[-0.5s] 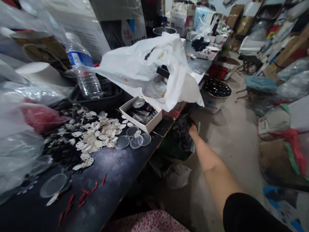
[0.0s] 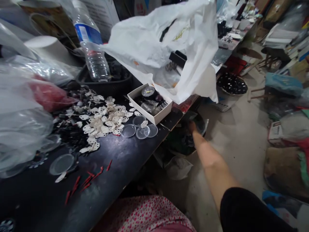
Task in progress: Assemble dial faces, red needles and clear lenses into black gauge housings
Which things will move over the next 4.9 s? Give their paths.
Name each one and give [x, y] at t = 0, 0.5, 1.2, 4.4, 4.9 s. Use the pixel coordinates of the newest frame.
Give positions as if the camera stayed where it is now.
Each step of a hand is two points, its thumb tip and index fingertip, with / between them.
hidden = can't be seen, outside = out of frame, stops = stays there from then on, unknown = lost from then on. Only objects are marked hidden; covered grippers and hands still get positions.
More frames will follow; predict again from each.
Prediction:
zip bag of dial faces: hidden hidden hidden [194, 131] [222, 191]

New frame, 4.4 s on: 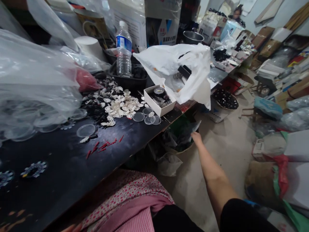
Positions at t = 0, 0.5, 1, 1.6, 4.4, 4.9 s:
zip bag of dial faces: [189, 132] [202, 152] hidden hidden outside outside
right hand: [189, 132]/[190, 131] [221, 161]/[229, 157] unknown

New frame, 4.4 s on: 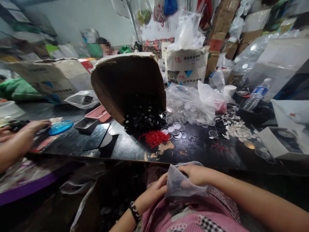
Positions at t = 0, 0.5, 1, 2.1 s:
zip bag of dial faces: [184, 182] [183, 181] [183, 181] [180, 172]
left hand: [170, 184]/[175, 171] [174, 195]/[176, 174] [174, 192]/[171, 171] [160, 156]/[160, 158]

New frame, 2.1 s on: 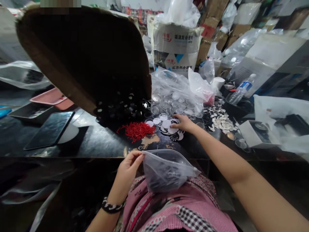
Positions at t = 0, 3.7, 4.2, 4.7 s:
heap of black gauge housings: [122, 110] [124, 115] [124, 118] [122, 117]
left hand: [145, 155]/[144, 156] [116, 100]/[114, 100] [108, 94]/[107, 95] [142, 141]/[137, 131]
right hand: [171, 126]/[172, 117] [155, 144]/[150, 136] [169, 107]/[167, 106] [148, 96]/[153, 94]

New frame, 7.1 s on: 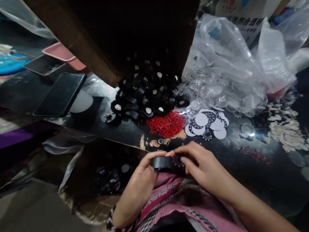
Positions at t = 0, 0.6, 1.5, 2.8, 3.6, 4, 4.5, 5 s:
black round gauge housing: [163, 164] [175, 142] [177, 149] [161, 127] [163, 139] [170, 139] [178, 135] [180, 138]
black printed dial face: [178, 162] [179, 157] [181, 150] [162, 127] [164, 140] [171, 139] [178, 135] [182, 138]
left hand: [148, 161]/[160, 153] [168, 141]/[172, 134] [177, 150]/[175, 141] [162, 126]/[161, 120] [163, 138]/[161, 133] [171, 138]/[169, 133] [179, 136]/[176, 130] [183, 142]/[181, 134]
right hand: [182, 161]/[171, 156] [198, 141]/[186, 129] [186, 146]/[179, 139] [175, 121]/[176, 118] [182, 140]/[182, 139] [181, 141]/[183, 140] [186, 137]/[186, 142] [188, 140]/[188, 145]

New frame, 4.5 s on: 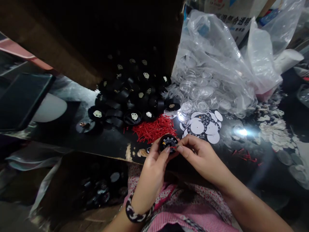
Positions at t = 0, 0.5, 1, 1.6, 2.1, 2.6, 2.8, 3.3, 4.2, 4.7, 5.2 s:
black round gauge housing: [168, 144] [171, 147] [173, 149] [175, 147] [176, 143] [178, 155] [175, 155] hidden hidden hidden hidden
black printed dial face: [169, 143] [173, 147] [175, 149] [177, 147] [176, 143] hidden hidden hidden hidden hidden hidden
clear round lens: hidden hidden hidden hidden [191, 124] [179, 154] [177, 153] hidden hidden hidden hidden
black round gauge housing: hidden hidden hidden hidden hidden hidden hidden hidden [160, 158] [164, 147] [170, 148]
black printed dial face: hidden hidden hidden hidden hidden hidden hidden hidden hidden [182, 140] [173, 151]
left hand: [170, 145]/[167, 138] [175, 152]/[172, 142] [174, 153]/[174, 143] [172, 150]/[170, 140] [172, 144]/[176, 139] [180, 156]/[179, 141] [180, 155]/[180, 141] [88, 147]/[71, 128] [155, 154]/[161, 151] [155, 145]/[163, 137] [164, 149]/[166, 139]
right hand: [178, 147]/[178, 151] [180, 150]/[180, 155] [180, 154]/[182, 160] [186, 136]/[185, 137] [195, 129]/[190, 120] [180, 135]/[181, 147] [179, 135]/[178, 148] [157, 166]/[158, 172] [174, 154]/[172, 134] [187, 140]/[180, 134] [178, 144]/[178, 146]

